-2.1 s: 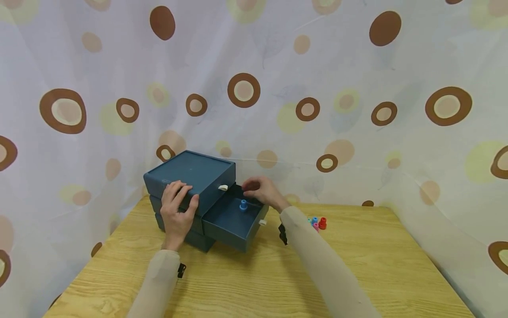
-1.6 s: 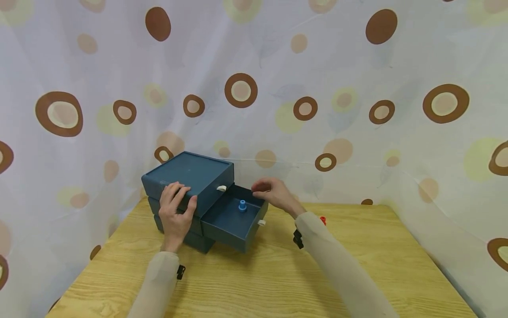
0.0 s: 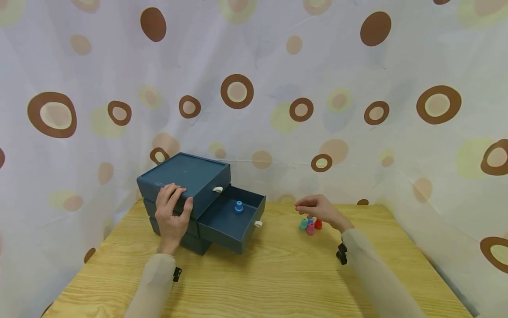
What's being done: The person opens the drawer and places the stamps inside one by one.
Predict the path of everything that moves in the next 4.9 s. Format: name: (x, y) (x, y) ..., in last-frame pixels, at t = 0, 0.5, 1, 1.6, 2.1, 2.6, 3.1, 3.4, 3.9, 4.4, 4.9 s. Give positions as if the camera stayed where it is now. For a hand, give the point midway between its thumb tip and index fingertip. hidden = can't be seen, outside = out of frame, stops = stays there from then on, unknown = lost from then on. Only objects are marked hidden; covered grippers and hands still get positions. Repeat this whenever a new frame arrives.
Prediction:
red stamp: (318, 224) (318, 224) (318, 224) (318, 224) (318, 224) (318, 225) (320, 224) (320, 219) (315, 212) (306, 211) (296, 210)
right hand: (300, 205) (317, 207) (324, 212) (324, 216) (322, 217) (321, 218) (323, 218) (324, 213) (318, 207) (310, 205) (300, 204)

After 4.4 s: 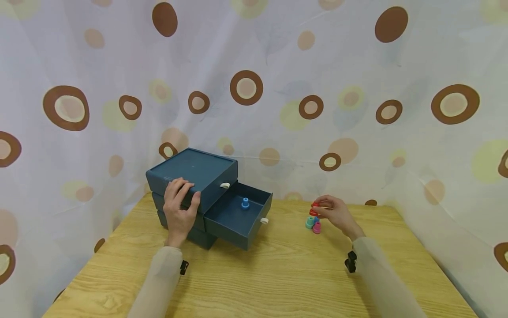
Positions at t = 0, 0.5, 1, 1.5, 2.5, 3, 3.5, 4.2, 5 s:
red stamp: (314, 210) (303, 209) (291, 208) (285, 206) (266, 199) (251, 198) (240, 203) (236, 207) (237, 211)
right hand: (318, 204) (307, 202) (295, 201) (289, 199) (270, 193) (257, 193) (246, 197) (241, 202) (242, 200)

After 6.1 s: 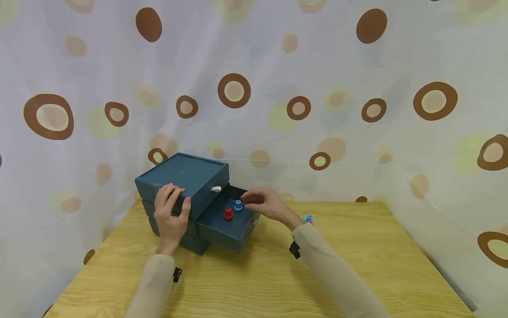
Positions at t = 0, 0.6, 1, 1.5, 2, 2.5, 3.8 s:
right hand: (249, 201) (267, 203) (273, 207) (279, 208) (288, 210) (299, 214) (313, 219)

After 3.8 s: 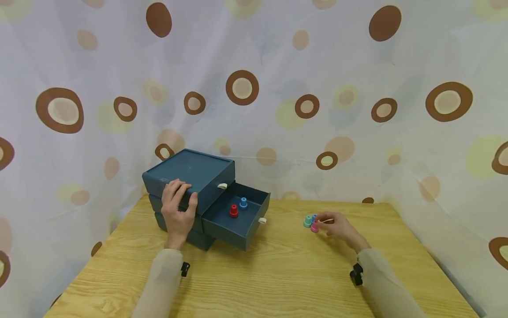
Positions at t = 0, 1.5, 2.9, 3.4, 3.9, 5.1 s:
pink stamp: (314, 227) (315, 232) (300, 218) (293, 217) (284, 216) (261, 210)
right hand: (319, 219) (318, 227) (303, 212) (296, 210) (287, 210) (267, 203)

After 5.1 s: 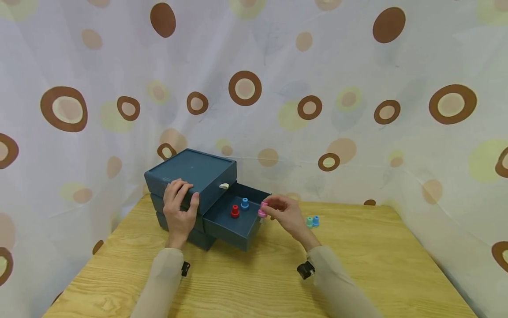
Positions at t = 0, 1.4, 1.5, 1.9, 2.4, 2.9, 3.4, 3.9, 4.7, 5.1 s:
pink stamp: (263, 210) (243, 211) (241, 211) (239, 213) (239, 219) (237, 222) stops
right hand: (269, 203) (245, 202) (244, 202) (240, 205) (239, 210) (239, 214) (238, 212) (248, 209) (268, 206) (273, 210)

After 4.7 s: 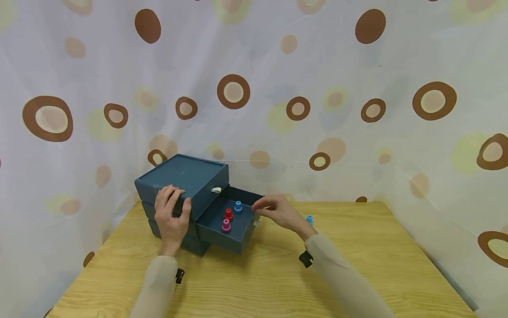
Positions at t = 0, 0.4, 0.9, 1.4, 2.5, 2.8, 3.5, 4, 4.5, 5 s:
dark blue drawer with white handle: (230, 219) (230, 219) (230, 219) (230, 220) (217, 215) (215, 215) (211, 213) stops
right hand: (261, 208) (266, 212) (265, 219) (262, 221) (245, 215) (240, 214) (231, 210) (230, 210) (232, 220) (229, 227)

